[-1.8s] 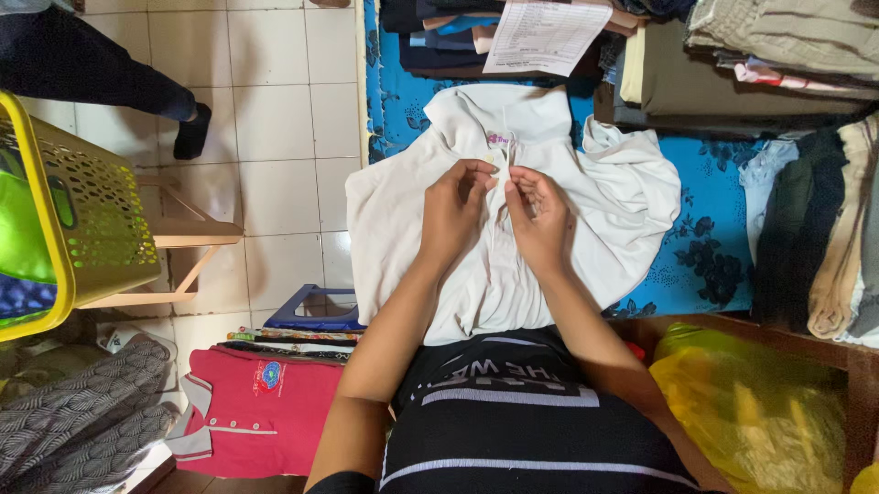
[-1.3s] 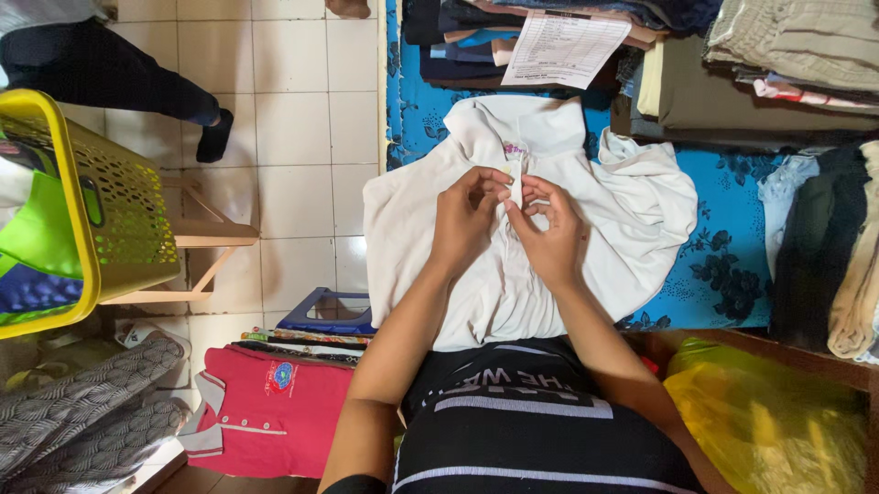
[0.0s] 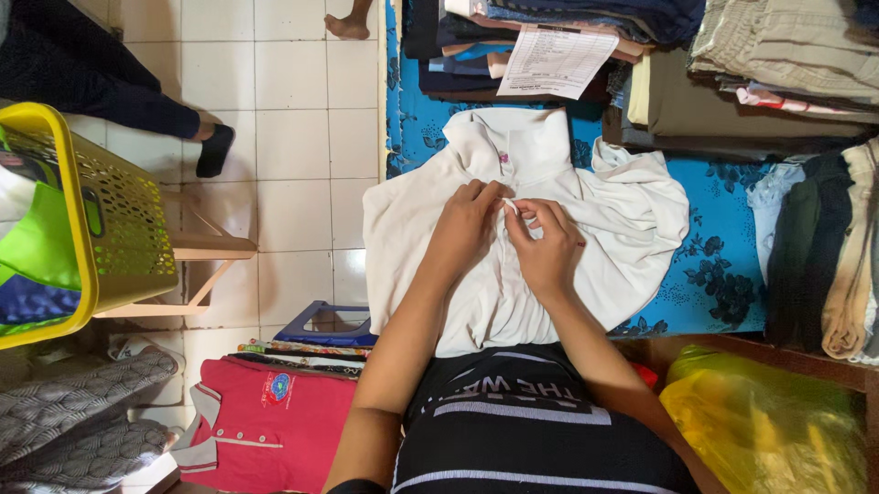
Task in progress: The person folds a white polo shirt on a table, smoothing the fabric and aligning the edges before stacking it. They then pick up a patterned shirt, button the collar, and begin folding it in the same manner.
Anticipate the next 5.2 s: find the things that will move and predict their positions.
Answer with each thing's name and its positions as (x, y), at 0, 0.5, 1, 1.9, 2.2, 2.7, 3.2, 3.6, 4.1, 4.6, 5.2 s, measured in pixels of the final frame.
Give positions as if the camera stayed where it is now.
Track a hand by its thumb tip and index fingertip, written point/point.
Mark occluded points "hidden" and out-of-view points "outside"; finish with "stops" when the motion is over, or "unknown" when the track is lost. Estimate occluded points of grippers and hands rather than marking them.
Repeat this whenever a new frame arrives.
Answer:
left hand: (498, 206)/(506, 192) (498, 209)/(509, 191) (498, 208)/(506, 200) (494, 220)/(504, 206) (487, 218)/(504, 204) (504, 220)/(495, 204) (486, 201)/(493, 179) (506, 195)/(496, 188) (508, 190)/(503, 187) (511, 186)/(506, 180) (510, 186)/(506, 181)
right hand: (510, 211)/(518, 206) (510, 213)/(518, 206) (507, 215)/(517, 213) (511, 236)/(507, 214) (532, 251)/(503, 215) (539, 204)/(522, 205) (499, 198)/(521, 188) (527, 191)/(534, 184) (522, 187)/(527, 181) (523, 181)/(530, 177) (516, 187)/(521, 182)

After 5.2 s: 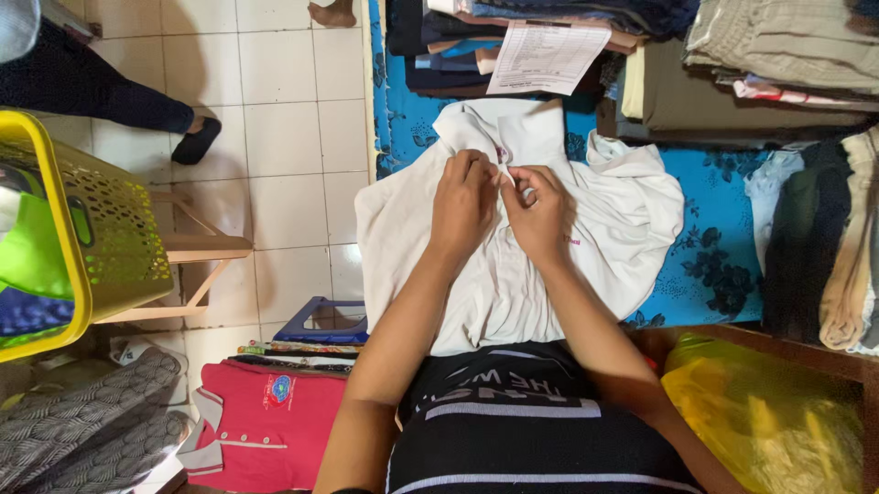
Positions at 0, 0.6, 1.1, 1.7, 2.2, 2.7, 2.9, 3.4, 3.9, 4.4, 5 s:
left hand: (497, 178)/(493, 172) (492, 178)/(494, 172) (498, 179)/(497, 181) (494, 181)/(498, 179) (501, 194)/(498, 180) (496, 190)/(498, 172) (497, 186)/(500, 170) (493, 187)/(491, 169) (423, 188)/(418, 168) (430, 185)/(419, 176) (411, 174)/(416, 173)
right hand: (504, 178)/(509, 173) (512, 183)/(512, 177) (503, 188)/(510, 182) (508, 186)/(510, 183) (514, 185)/(514, 181) (507, 188)/(509, 183) (507, 185)/(509, 180) (505, 186)/(505, 181) (554, 183)/(560, 161) (453, 143)/(460, 143) (574, 154)/(572, 138)

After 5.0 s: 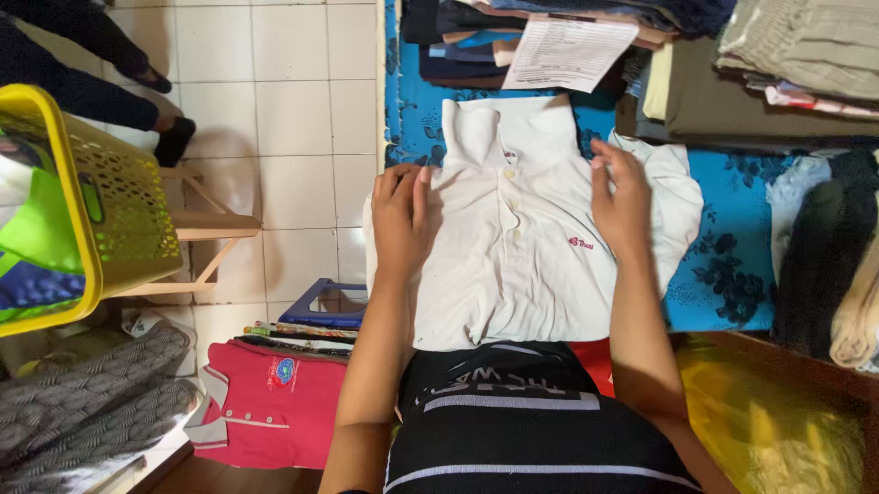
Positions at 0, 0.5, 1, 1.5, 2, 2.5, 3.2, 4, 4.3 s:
white polo shirt: (522, 236) (526, 234) (529, 238) (530, 291) (530, 345) (564, 429) (585, 454) (579, 461) (540, 456)
left hand: (424, 175)/(429, 174) (453, 201)/(455, 185) (468, 205)/(461, 185) (455, 284)/(475, 259) (459, 310)/(466, 299) (417, 388)/(430, 383) (397, 406)/(402, 373) (425, 429)/(458, 392) (393, 381)/(433, 363)
right hand: (595, 158)/(593, 141) (592, 151)/(600, 141) (597, 151)/(613, 158) (565, 256)/(591, 246) (592, 343)/(600, 321) (708, 433)/(710, 424) (816, 492)/(795, 466) (726, 484)/(709, 448) outside/(659, 472)

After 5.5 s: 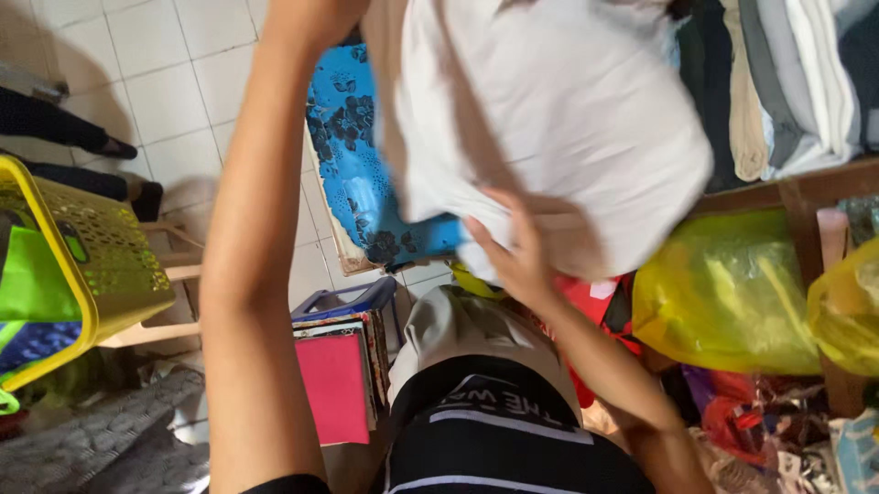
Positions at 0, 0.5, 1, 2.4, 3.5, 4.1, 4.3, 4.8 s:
white polo shirt: (536, 130) (509, 127) (497, 138) (464, 120) (419, 152) (419, 156) (418, 149) (436, 147)
right hand: (470, 226)/(485, 190) (500, 160)/(507, 123) (560, 133)/(593, 98) (487, 151)/(486, 113) (424, 287)/(420, 266) (439, 283)/(427, 259) (498, 251)/(492, 230) (364, 99)/(362, 63)

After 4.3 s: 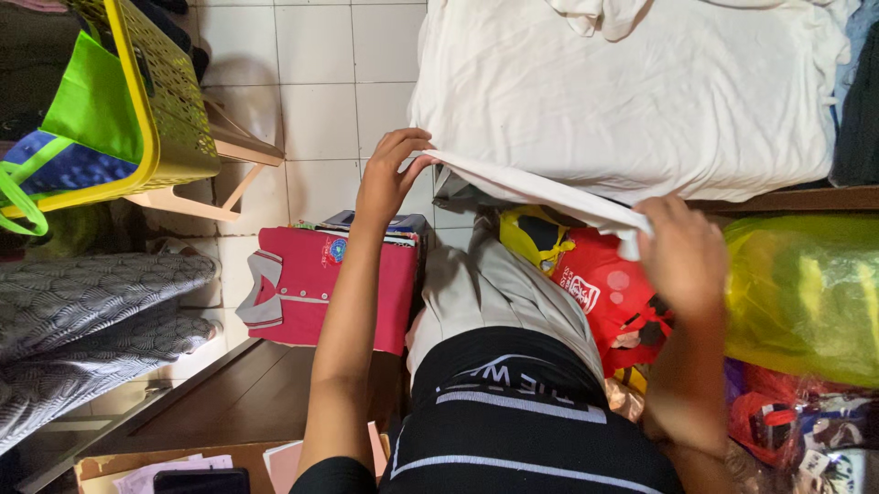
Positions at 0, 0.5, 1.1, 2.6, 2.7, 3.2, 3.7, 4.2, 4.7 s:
white polo shirt: (611, 89) (640, 93) (644, 97) (663, 109) (651, 107) (640, 106) (585, 98) (588, 101) (553, 98)
left hand: (437, 159)/(430, 142) (416, 144)/(401, 135) (588, 154)/(598, 113) (505, 143)/(500, 103) (455, 143)/(431, 112) (409, 167)/(412, 154) (377, 149)/(351, 110) (387, 164)/(398, 146) (372, 161)/(357, 132)
right hand: (643, 231)/(644, 207) (590, 5)/outside (671, 239)/(716, 221) (755, 179)/(773, 149) (750, 175)/(766, 152) (623, 154)/(633, 119) (509, 172)/(509, 136) (517, 129)/(517, 117) (464, 20)/outside

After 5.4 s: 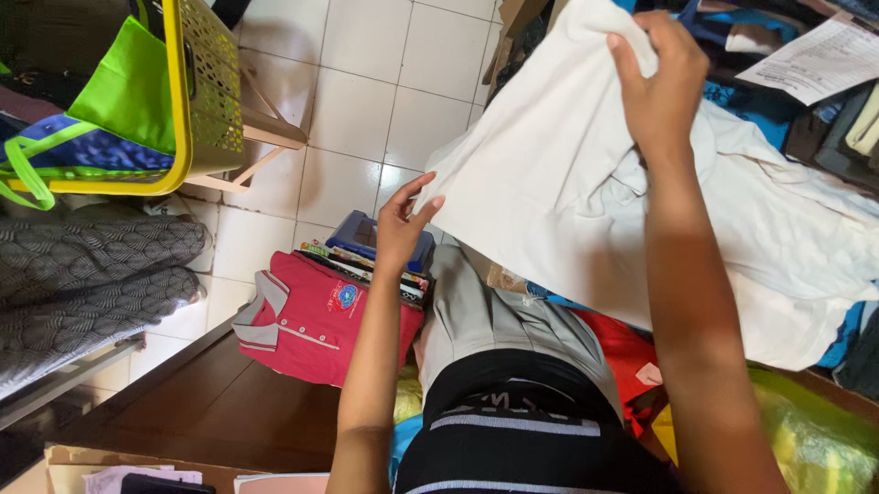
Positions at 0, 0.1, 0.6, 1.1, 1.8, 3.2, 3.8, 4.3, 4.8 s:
white polo shirt: (646, 203) (649, 202) (685, 208) (741, 227) (744, 213) (708, 202) (688, 207) (689, 207) (714, 204)
left hand: (440, 202)/(432, 176) (439, 201)/(434, 179) (440, 201)/(440, 184) (662, 245)/(689, 228) (664, 215)/(662, 196) (467, 208)/(467, 209) (472, 219)/(468, 203) (488, 211)/(492, 199) (494, 187)/(495, 166)
right hand: (615, 46)/(633, 29) (610, 50)/(628, 25) (676, 227)/(690, 212) (809, 328)/(820, 298) (850, 306)/(867, 299) (676, 216)/(692, 183) (609, 97)/(639, 83) (625, 237)/(619, 208) (591, 242)/(610, 224)

